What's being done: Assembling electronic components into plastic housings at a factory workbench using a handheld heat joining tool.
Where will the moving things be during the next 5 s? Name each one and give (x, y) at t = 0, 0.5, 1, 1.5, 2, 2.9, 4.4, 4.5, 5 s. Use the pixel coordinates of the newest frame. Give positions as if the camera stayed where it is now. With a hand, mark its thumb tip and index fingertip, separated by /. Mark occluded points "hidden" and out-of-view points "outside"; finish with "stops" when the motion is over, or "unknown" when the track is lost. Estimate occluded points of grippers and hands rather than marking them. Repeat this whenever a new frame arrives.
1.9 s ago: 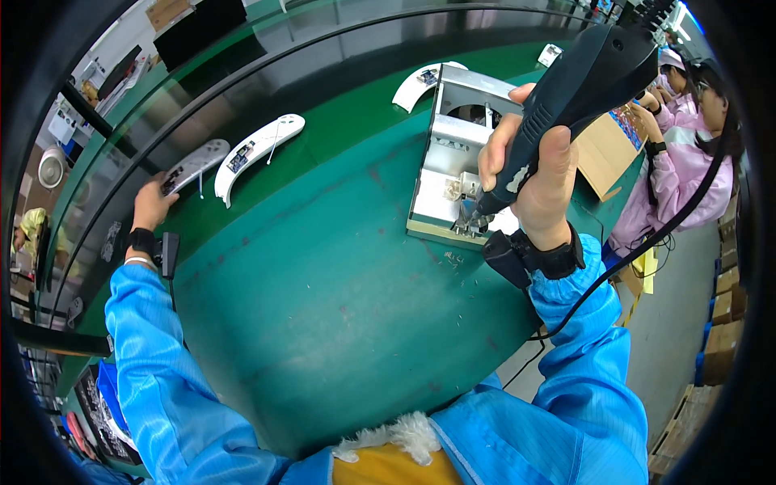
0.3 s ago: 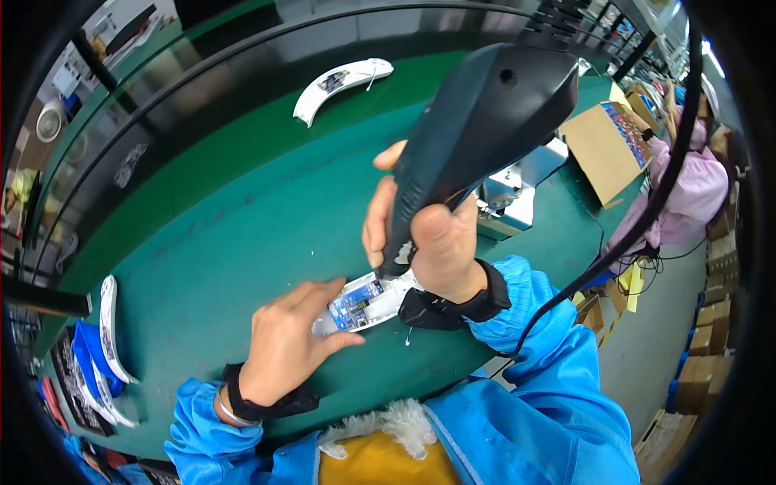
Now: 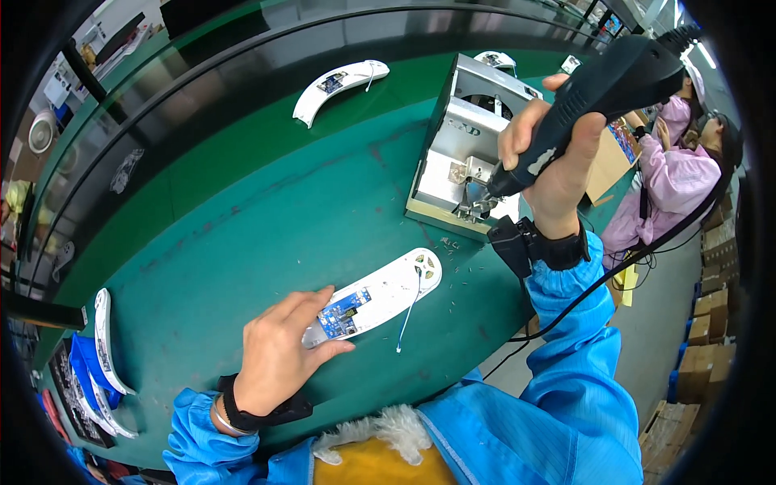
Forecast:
black electric screwdriver: (584, 109) (564, 98) (424, 192) (374, 227) (451, 166) (586, 114) (586, 128) (586, 133) (545, 122)
white curved housing with circuit board: (373, 297) (369, 297) (344, 307) (340, 311) (311, 260) (238, 118) stops
white curved housing with circuit board: hidden hidden hidden hidden hidden (99, 214) (306, 318) (303, 319) (302, 326)
left hand: (347, 347)/(330, 293) (332, 350)/(316, 293) (342, 339)/(322, 291) (347, 339)/(331, 295) (303, 296)/(281, 256) (94, 223)/(92, 206) (269, 364)/(245, 299) (264, 366)/(242, 300) (266, 367)/(247, 317)
right hand: (610, 121)/(543, 75) (572, 113)/(512, 78) (452, 287)/(338, 181) (365, 324)/(316, 218) (506, 219)/(374, 125) (614, 129)/(550, 84) (584, 161)/(510, 94) (579, 170)/(506, 99) (546, 169)/(473, 107)

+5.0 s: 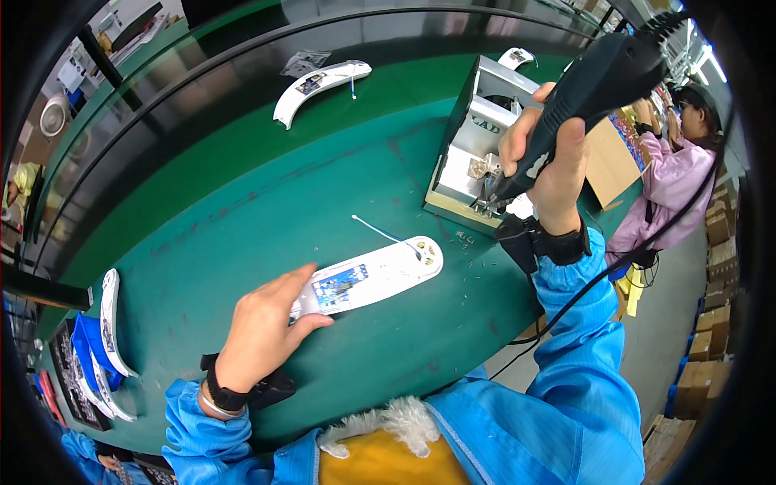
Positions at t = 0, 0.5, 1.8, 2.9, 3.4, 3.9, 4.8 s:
black electric screwdriver: (584, 103) (604, 179) (584, 107) (446, 144) (424, 153) (415, 153) (582, 111)
white curved housing with circuit board: (369, 278) (358, 285) (367, 285) (346, 290) (342, 290) (341, 288) (378, 274)
left hand: (327, 322)/(312, 270) (327, 328)/(311, 276) (335, 329)/(318, 279) (331, 324)/(319, 277) (330, 323)/(320, 277) (334, 327)/(320, 276) (334, 324)/(330, 282)
right hand: (588, 129)/(534, 92) (595, 227)/(549, 122) (604, 124)/(539, 81) (480, 191)/(385, 123) (420, 213)/(364, 146) (415, 217)/(356, 147) (608, 127)/(545, 75)

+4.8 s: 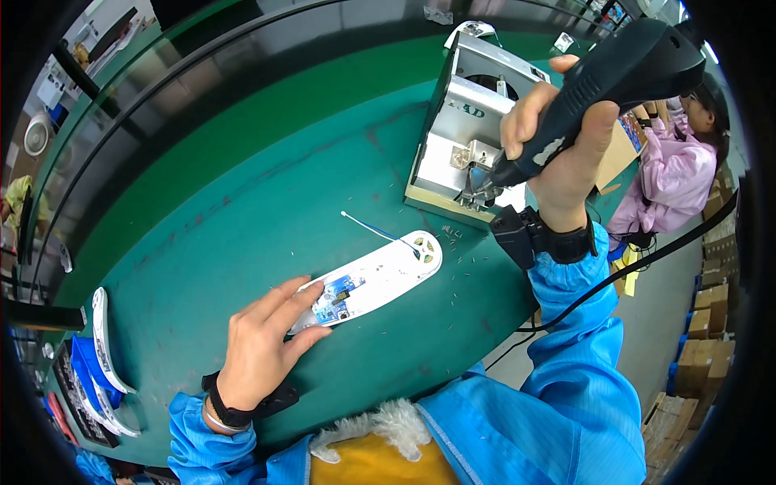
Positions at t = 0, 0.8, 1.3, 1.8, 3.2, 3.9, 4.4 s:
black electric screwdriver: (594, 95) (532, 110) (336, 228) (325, 253) (611, 125) (622, 112) (631, 98)
white curved housing with circuit board: (367, 281) (342, 302) (306, 317) (307, 318) (278, 92) stops
white curved housing with circuit board: (102, 342) (102, 342) (102, 342) (102, 342) (101, 328) (318, 297) (369, 308)
left hand: (325, 333)/(317, 290) (331, 329)/(308, 277) (334, 326)/(317, 297) (336, 329)/(321, 287) (111, 357)/(95, 348) (267, 359)/(245, 307) (336, 372)/(301, 303)
right hand: (625, 115)/(549, 52) (592, 98)/(486, 68) (373, 306)/(280, 176) (325, 354)/(281, 207) (656, 130)/(600, 80) unknown

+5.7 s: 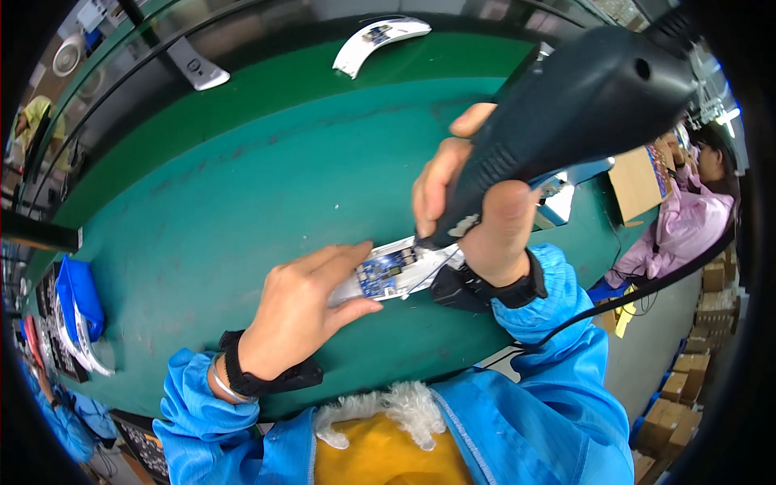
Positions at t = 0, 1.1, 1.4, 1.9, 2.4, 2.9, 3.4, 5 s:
black electric screwdriver: (552, 127) (610, 108) (519, 155) (447, 214) (489, 199) (634, 184) (665, 132) (474, 144)
white curved housing with circuit board: (398, 268) (402, 260) (403, 263) (415, 261) (427, 236) (217, 84) (417, 42) (417, 42)
white curved housing with circuit board: (84, 339) (84, 339) (84, 339) (84, 339) (84, 339) (84, 339) (78, 327) (336, 293)
left hand: (377, 310)/(366, 253) (360, 308)/(354, 254) (363, 306)/(358, 257) (367, 307)/(359, 261) (363, 288)/(354, 242) (173, 125)/(153, 107) (87, 335)/(73, 332) (289, 357)/(266, 286)
right hand: (540, 200)/(449, 110) (638, 116)/(571, 75) (596, 228)/(422, 93) (427, 325)/(354, 170) (515, 278)/(424, 147) (673, 190)/(634, 120) (685, 155)/(635, 97) (630, 205)/(366, 53)

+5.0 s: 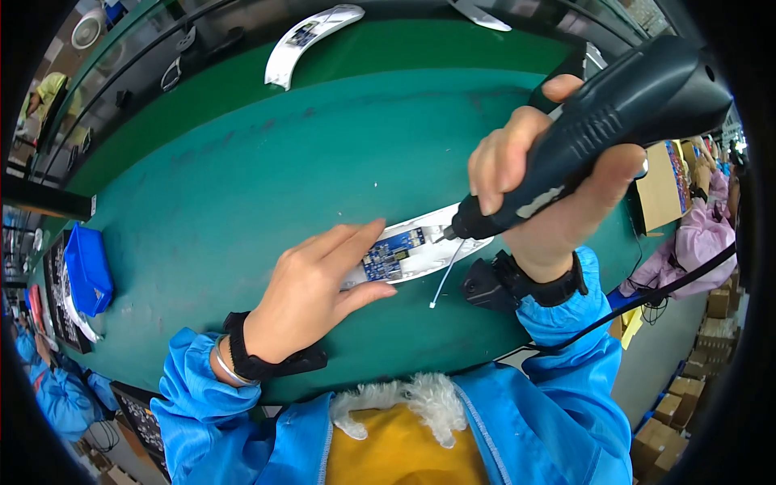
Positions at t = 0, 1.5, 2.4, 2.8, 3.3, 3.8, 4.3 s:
black electric screwdriver: (594, 131) (518, 177) (633, 163) (657, 188) (711, 165) (697, 136) (683, 114)
white curved housing with circuit board: (415, 247) (430, 247) (306, 37) stops
white curved housing with circuit board: (69, 303) (69, 303) (69, 303) (73, 281) (29, 207) (427, 246) (430, 256)
left hand: (386, 296)/(378, 226) (389, 293)/(391, 231) (97, 212)/(60, 196) (84, 293)/(65, 291) (40, 283)/(31, 270) (337, 313)/(334, 246) (370, 313)/(371, 242)
right hand: (656, 169)/(541, 67) (484, 314)/(386, 145) (674, 165)/(628, 95) (694, 199)/(653, 121) (722, 183)/(688, 115) (705, 153)/(658, 95) (680, 119)/(644, 88)

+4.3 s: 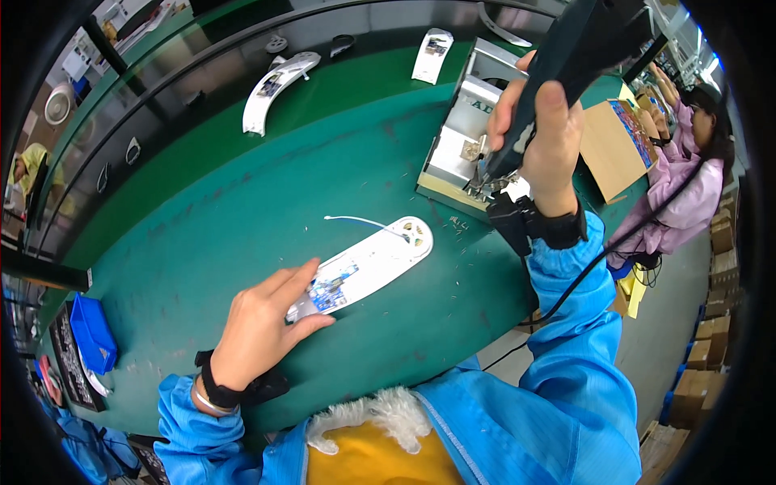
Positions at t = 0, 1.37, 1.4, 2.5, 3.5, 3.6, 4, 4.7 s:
black electric screwdriver: (560, 73) (359, 154) (359, 155) (574, 99) (295, 252) (313, 244) (299, 267) (615, 168)
white curved housing with circuit board: (363, 268) (323, 284) (323, 284) (349, 270) (318, 290) (319, 290) (322, 290) (173, 114)
left hand: (328, 322)/(315, 265) (324, 321)/(311, 266) (324, 320)/(311, 266) (328, 320)/(317, 265) (328, 319)/(317, 271) (331, 316)/(318, 283) (333, 320)/(321, 271) (167, 139)/(150, 126)
right hand: (549, 81)/(517, 66) (351, 218)/(326, 134) (346, 222)/(325, 136) (585, 123)/(521, 69) (314, 338)/(262, 203) (386, 334)/(274, 188) (346, 357)/(265, 223) (584, 186)/(574, 153)

